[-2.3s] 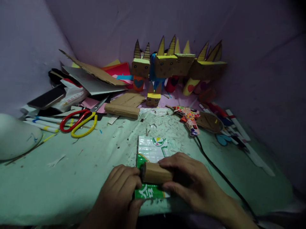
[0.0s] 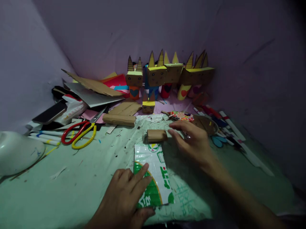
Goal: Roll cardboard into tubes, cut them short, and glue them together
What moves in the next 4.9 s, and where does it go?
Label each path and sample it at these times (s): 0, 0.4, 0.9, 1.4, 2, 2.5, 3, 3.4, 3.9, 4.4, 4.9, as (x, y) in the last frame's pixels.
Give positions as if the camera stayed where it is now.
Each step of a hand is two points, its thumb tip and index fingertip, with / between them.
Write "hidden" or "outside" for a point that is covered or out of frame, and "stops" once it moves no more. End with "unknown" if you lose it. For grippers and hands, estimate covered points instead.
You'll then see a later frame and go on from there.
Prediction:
cardboard piece with green and white print: (153, 176) (151, 173) (149, 166) (150, 167) (148, 168) (150, 160) (151, 157) (150, 160) (151, 180) (154, 185) (138, 179)
left hand: (143, 201)/(151, 180) (145, 190)/(148, 185) (139, 168)/(142, 168) (135, 169)/(141, 165) (126, 173)/(140, 170) (129, 158)/(139, 159) (130, 155)/(136, 142) (131, 159)/(137, 149) (139, 155)/(136, 150) (149, 162)/(148, 161) (134, 159)/(135, 159)
right hand: (171, 136)/(168, 132) (171, 195)/(157, 194) (161, 169)/(156, 163) (170, 177)/(155, 165) (171, 176)/(157, 169) (168, 162)/(157, 160) (165, 157)/(160, 148) (163, 159)/(161, 152) (158, 162)/(156, 159) (158, 157)/(159, 161) (166, 142)/(159, 125)

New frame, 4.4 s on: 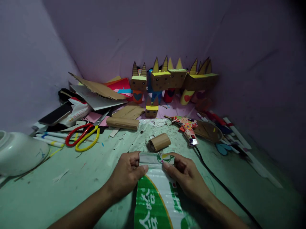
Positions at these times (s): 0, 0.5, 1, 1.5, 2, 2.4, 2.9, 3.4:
short brown cardboard tube: (159, 142) (160, 142) (147, 159) (146, 158) (151, 158) (149, 185) (153, 167) (156, 167)
cardboard piece with green and white print: (157, 192) (141, 186) (144, 185) (141, 185) (144, 180) (145, 170) (146, 154) (147, 155)
left hand: (153, 168)/(151, 167) (138, 164)/(138, 165) (141, 162)/(144, 156) (142, 168)/(143, 155) (142, 158)/(141, 158) (141, 154)/(139, 153) (139, 143)/(136, 135) (149, 186)/(158, 167)
right hand: (161, 164)/(162, 167) (169, 148)/(163, 131) (152, 166)/(148, 149) (150, 166)/(145, 152) (156, 158)/(149, 148) (163, 163)/(157, 151) (152, 178)/(149, 163) (165, 186)/(153, 157)

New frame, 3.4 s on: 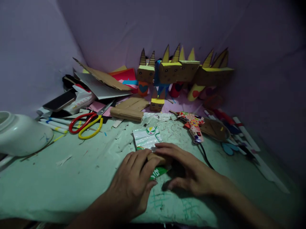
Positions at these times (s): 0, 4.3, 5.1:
short brown cardboard tube: (158, 160) (175, 133) (161, 122)
cardboard piece with green and white print: (150, 148) (152, 155) (153, 161)
left hand: (150, 178)/(160, 161) (135, 146)/(134, 150) (137, 144)/(136, 148)
right hand: (167, 179)/(157, 150) (173, 129)/(178, 132) (175, 153)/(167, 149)

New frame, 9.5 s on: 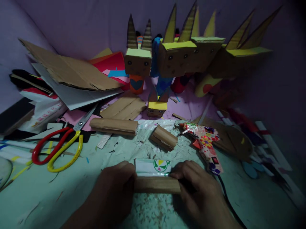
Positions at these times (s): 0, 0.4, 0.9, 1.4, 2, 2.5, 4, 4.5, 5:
cardboard piece with green and white print: (156, 179) (159, 190) (163, 204) (137, 176) (156, 197) (155, 191) (164, 194) (161, 190) (162, 194)
left hand: (126, 178)/(130, 187) (130, 183)/(136, 195) (130, 198)/(132, 208) (137, 192)/(131, 201) (137, 196)/(153, 189) (137, 193)/(146, 182) (146, 183)/(149, 200) (149, 183)/(152, 181) (149, 184)/(153, 185)
right hand: (180, 179)/(173, 181) (181, 184)/(186, 194) (182, 202)/(171, 205) outside/(192, 193) outside/(173, 228) (184, 222)/(177, 212) (175, 199)/(176, 212) (186, 195)/(181, 183) (193, 191)/(177, 188)

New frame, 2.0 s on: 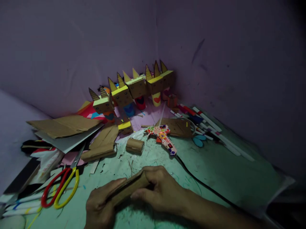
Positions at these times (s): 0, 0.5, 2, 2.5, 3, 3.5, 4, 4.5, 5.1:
cardboard piece with green and white print: (129, 188) (128, 184) (136, 186) (136, 185) (137, 187) (137, 189) (139, 189) (136, 195) (137, 198)
left hand: (119, 194)/(127, 183) (119, 191)/(125, 182) (120, 180)/(129, 195) (125, 181)/(135, 183) (124, 181)/(135, 185) (120, 184)/(132, 181) (120, 193)/(132, 183) (121, 197)/(132, 191) (128, 201)/(133, 195)
right hand: (130, 199)/(137, 199) (135, 187)/(136, 187) (141, 183)/(146, 194) (150, 178)/(143, 171) (154, 174)/(141, 175) (154, 176)/(144, 178) (159, 180)/(147, 179) (153, 182)/(139, 186) (147, 183)/(138, 188)

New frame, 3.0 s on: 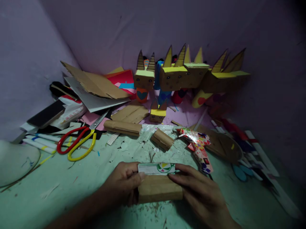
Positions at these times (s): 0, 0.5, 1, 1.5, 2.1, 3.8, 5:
short brown cardboard tube: (162, 140) (162, 140) (162, 140) (162, 140) (162, 140) (162, 140) (162, 177)
cardboard piece with green and white print: (159, 184) (161, 188) (161, 188) (158, 193) (159, 198) (143, 175) (127, 157)
left hand: (148, 172)/(152, 179) (145, 174)/(154, 175) (143, 183)/(156, 178) (136, 184)/(149, 184) (145, 193)/(151, 190) (145, 174)/(138, 178) (126, 167)/(125, 162)
right hand: (184, 183)/(171, 177) (184, 185)/(171, 180) (184, 190)/(172, 182) (185, 192)/(170, 190) (180, 191)/(164, 189) (154, 174)/(152, 175) (162, 184)/(157, 165)

